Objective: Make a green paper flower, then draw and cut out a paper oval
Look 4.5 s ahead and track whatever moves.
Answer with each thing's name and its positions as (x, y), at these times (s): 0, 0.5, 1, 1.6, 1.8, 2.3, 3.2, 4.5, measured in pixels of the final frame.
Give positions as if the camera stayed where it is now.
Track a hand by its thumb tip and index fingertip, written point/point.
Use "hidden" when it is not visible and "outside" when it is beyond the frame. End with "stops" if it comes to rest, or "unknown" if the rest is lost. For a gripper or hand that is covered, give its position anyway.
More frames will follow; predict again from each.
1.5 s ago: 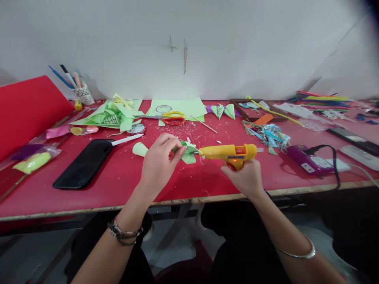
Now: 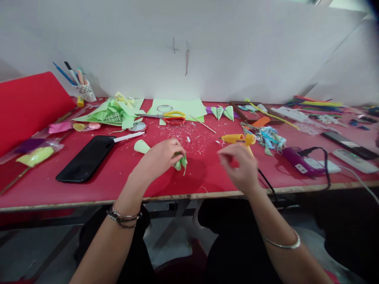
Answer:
left hand: (182, 155)/(184, 158) (183, 158)/(186, 153) (180, 158)/(184, 156) (179, 157)/(183, 157) (179, 157)/(182, 156) (178, 158)/(181, 157) (179, 158)/(182, 156) (145, 144)/(135, 140)
right hand: (221, 155)/(216, 155) (186, 172)/(180, 173) (184, 171)/(182, 171) (184, 168)/(184, 169) (184, 167)/(184, 167) (181, 169)/(180, 172) (181, 169)/(183, 164) (174, 172)/(170, 160)

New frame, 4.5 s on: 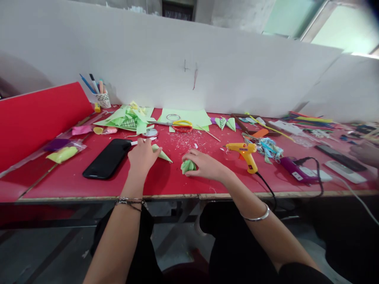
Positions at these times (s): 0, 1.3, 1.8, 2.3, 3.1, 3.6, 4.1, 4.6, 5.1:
green paper flower of small cones: (188, 166) (193, 163) (191, 163) stops
large light green paper cone: (160, 153) (170, 152) (169, 151) (170, 152) (163, 153) stops
left hand: (160, 147)/(151, 144) (169, 157)/(172, 141) (168, 158)/(172, 143) (169, 158)/(172, 144) (192, 159)/(194, 153) (192, 160)/(195, 156) (191, 161)/(197, 153) stops
right hand: (186, 174)/(182, 163) (191, 169)/(184, 160) (192, 168)/(183, 160) (190, 167)/(182, 160) (196, 168)/(193, 169) (198, 163)/(198, 165) (195, 166)/(195, 165) (195, 167)/(195, 160) (195, 166)/(198, 160)

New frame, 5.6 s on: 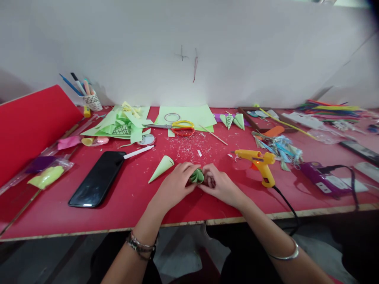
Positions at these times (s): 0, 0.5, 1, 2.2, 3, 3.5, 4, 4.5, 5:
green paper flower of small cones: (197, 176) (198, 177) (195, 177) (194, 171) (187, 165) (188, 167) (188, 167) (187, 170) (192, 173)
large light green paper cone: (162, 167) (162, 167) (162, 167) (169, 167) (179, 176) (178, 177) (178, 175) (178, 177) (181, 179)
left hand: (194, 183)/(201, 168) (192, 184)/(203, 167) (185, 181)/(193, 162) (168, 174)/(170, 166) (184, 181)/(186, 170) (185, 182)/(187, 171) (183, 178)/(182, 171) (183, 181)/(184, 172) (187, 180)/(186, 176)
right hand: (200, 186)/(202, 176) (200, 182)/(200, 175) (195, 188)/(194, 162) (191, 177)/(186, 173) (180, 171)/(177, 165) (182, 172)/(179, 165) (184, 173)/(181, 167) (184, 181)/(179, 171) (190, 183)/(185, 179)

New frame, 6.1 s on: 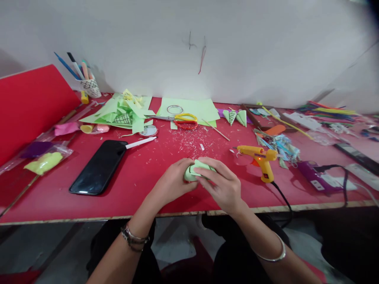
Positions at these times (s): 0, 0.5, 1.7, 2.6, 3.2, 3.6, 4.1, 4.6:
green paper flower of small cones: (200, 168) (200, 172) (198, 177) (200, 180) (199, 180) (194, 174) (197, 176) (202, 172)
large light green paper cone: (188, 175) (188, 177) (189, 181) (189, 181) (189, 180) (186, 180) (188, 184) (189, 194)
left hand: (196, 180)/(197, 170) (198, 180)/(199, 173) (193, 178)/(194, 177) (191, 180)/(198, 176) (196, 180)/(198, 175) (200, 186)/(200, 176) (209, 198)/(201, 186) (207, 174)/(203, 181)
right hand: (199, 177)/(192, 172) (199, 180)/(190, 176) (199, 185)/(193, 184) (194, 187)/(191, 183) (197, 187)/(193, 181) (206, 182)/(200, 172) (209, 188)/(206, 187) (210, 181)/(207, 182)

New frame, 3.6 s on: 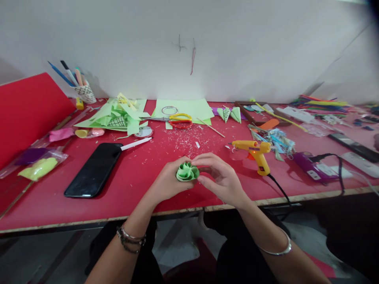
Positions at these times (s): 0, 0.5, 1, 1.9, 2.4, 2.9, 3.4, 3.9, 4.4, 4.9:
large light green paper cone: (181, 177) (181, 180) (182, 190) (186, 176) (185, 177) (183, 177) (184, 180) stops
left hand: (195, 181)/(194, 171) (202, 192)/(195, 181) (199, 168)/(197, 177) (203, 184)/(199, 162) (200, 182)/(197, 166) (199, 182)/(197, 163) (200, 188)/(200, 167) (198, 188)/(198, 163) (197, 187)/(200, 160) (202, 186)/(202, 165)
right hand: (199, 177)/(192, 167) (201, 181)/(198, 181) (203, 175)/(200, 176) (201, 173)/(205, 178) (202, 174)/(206, 176) (201, 176)/(196, 177) (198, 179)/(201, 181) (196, 181)/(198, 182) (197, 180)/(199, 177) (198, 185)/(202, 185)

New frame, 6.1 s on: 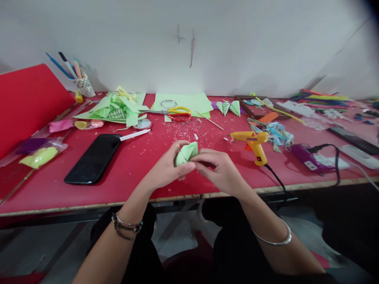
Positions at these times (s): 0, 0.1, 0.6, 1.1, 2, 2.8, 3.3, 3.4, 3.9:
green paper flower of small cones: (188, 152) (190, 150) (187, 155) (187, 160) (187, 163) (185, 159) (187, 162) stops
large light green paper cone: (179, 161) (181, 159) (178, 162) (176, 167) (177, 167) (177, 163) (176, 167) stops
left hand: (198, 163)/(192, 147) (198, 169)/(189, 145) (189, 168)/(190, 158) (192, 175)/(191, 164) (187, 172)/(188, 165) (185, 164)/(183, 158) (192, 175)/(187, 168) (191, 175)/(187, 169) (187, 175)/(186, 168)
right hand: (192, 163)/(188, 166) (194, 158)/(191, 161) (193, 163)/(189, 161) (194, 163)/(192, 164) (195, 161)/(191, 156) (191, 159)/(194, 158) (194, 167)/(189, 168) (193, 168)/(188, 171) (191, 170)/(188, 172)

